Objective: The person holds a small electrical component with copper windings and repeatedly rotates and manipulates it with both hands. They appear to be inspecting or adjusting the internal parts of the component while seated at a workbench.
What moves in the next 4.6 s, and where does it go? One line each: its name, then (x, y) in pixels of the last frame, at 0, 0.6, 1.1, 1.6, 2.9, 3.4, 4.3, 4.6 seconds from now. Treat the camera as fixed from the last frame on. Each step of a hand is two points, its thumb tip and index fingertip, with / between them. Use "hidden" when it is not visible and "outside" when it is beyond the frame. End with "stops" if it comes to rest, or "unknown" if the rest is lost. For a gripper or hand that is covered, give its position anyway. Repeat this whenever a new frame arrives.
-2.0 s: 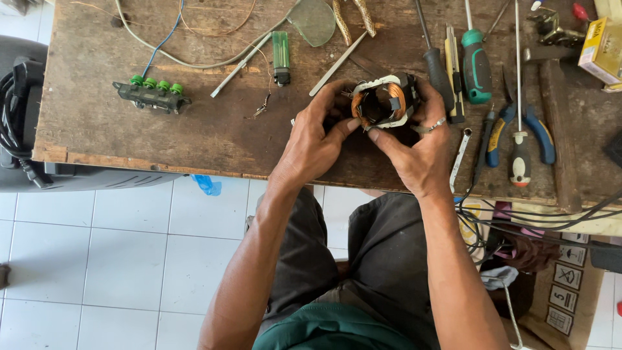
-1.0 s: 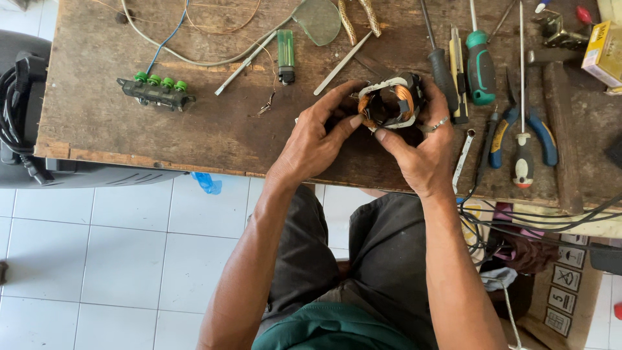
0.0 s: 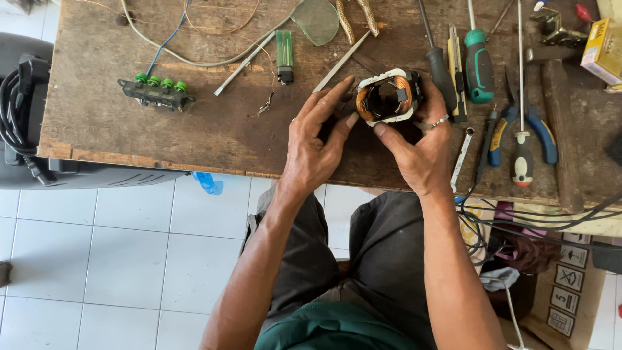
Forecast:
left hand: (355, 116)/(351, 78) (376, 131)/(365, 112) (366, 126)/(361, 118) (362, 128)/(359, 118) (365, 121)/(354, 86) (360, 122)/(353, 85) (364, 120)/(360, 82) (361, 117)/(358, 79)

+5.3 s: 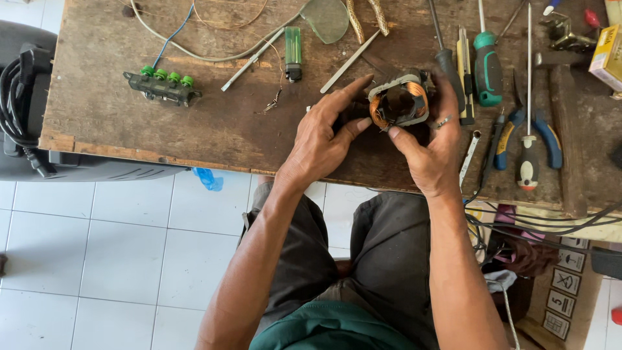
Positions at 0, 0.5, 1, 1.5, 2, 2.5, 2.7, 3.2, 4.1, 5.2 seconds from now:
left hand: (371, 124)/(368, 76) (376, 123)/(375, 80) (374, 119)/(373, 89) (372, 122)/(371, 94) (371, 127)/(369, 99) (369, 129)/(367, 101) (370, 129)/(366, 102) (381, 128)/(372, 85) stops
right hand: (383, 126)/(429, 70) (390, 125)/(427, 75) (389, 128)/(421, 75) (393, 129)/(421, 76) (391, 131)/(419, 78) (390, 131)/(417, 77) (391, 131)/(417, 77) (396, 126)/(425, 75) (393, 127)/(424, 73) (382, 131)/(426, 73)

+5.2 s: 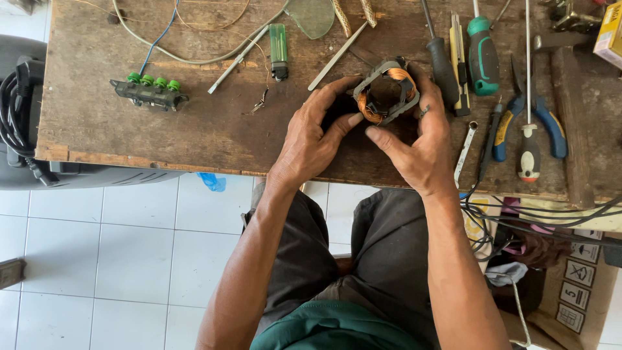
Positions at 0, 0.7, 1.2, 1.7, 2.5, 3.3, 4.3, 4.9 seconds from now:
motor stator with copper windings: (386, 93) (386, 93) (387, 93) (386, 96) (386, 94) (401, 85) (398, 86) (400, 97)
left hand: (360, 115)/(355, 79) (362, 117)/(355, 80) (364, 117)/(357, 82) (369, 128)/(357, 89) (380, 127)/(361, 86) (413, 70)/(401, 35) (392, 63)/(408, 55) (370, 103)/(369, 71)
right hand: (370, 128)/(412, 66) (368, 132)/(413, 67) (371, 124)/(410, 67) (379, 122)/(411, 70) (374, 111)/(412, 61) (391, 96)/(414, 55) (382, 98)/(410, 63) (421, 100)/(434, 54)

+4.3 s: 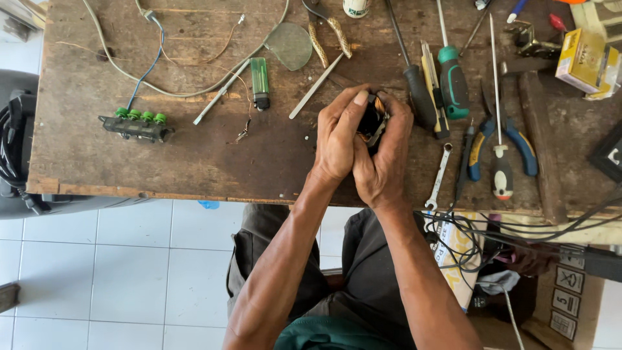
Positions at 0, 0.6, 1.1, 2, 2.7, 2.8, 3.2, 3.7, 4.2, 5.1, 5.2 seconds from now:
motor stator with copper windings: (369, 117) (369, 129) (368, 129) (363, 126) (365, 137) stops
left hand: (362, 96)/(378, 87) (341, 135)/(340, 105) (372, 163)/(352, 117) (351, 163)/(336, 108) (353, 164)/(342, 123) (354, 165)/(341, 124) (353, 166)/(340, 124) (354, 166)/(340, 131) stops
right hand: (354, 128)/(379, 95) (386, 134)/(399, 88) (401, 127)/(397, 124) (368, 143)/(383, 145) (376, 163)/(386, 162) (377, 165)/(384, 164) (370, 170)/(380, 165) (376, 165)/(384, 162) (375, 169)/(383, 169) (358, 166)/(368, 174) (356, 168)/(368, 174)

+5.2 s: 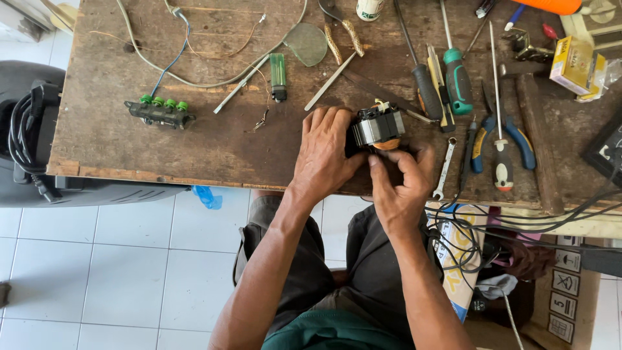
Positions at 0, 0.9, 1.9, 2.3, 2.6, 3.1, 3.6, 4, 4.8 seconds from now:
motor stator with copper windings: (377, 127) (380, 129) (380, 129) (380, 128) (379, 127) (375, 109) stops
left hand: (364, 159)/(353, 124) (367, 160)/(356, 122) (365, 158)/(353, 127) (368, 159)/(355, 125) (368, 157)/(357, 116) (373, 143)/(353, 99) (366, 149)/(351, 97) stops
right hand: (371, 153)/(382, 159) (373, 167)/(379, 165) (371, 163)/(381, 168) (373, 173)/(382, 175) (393, 158)/(404, 143) (393, 118)/(395, 98) (391, 118)/(391, 103) stops

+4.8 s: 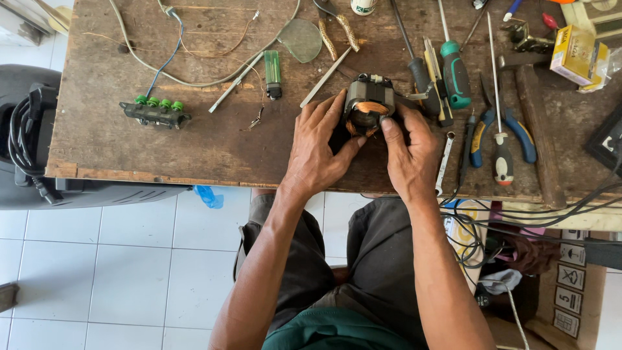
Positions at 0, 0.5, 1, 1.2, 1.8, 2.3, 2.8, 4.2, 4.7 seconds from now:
left hand: (364, 143)/(344, 92) (366, 138)/(344, 91) (366, 140)/(343, 92) (365, 140)/(343, 93) (365, 137)/(343, 92) (364, 134)/(342, 91) (362, 132)/(342, 90) stops

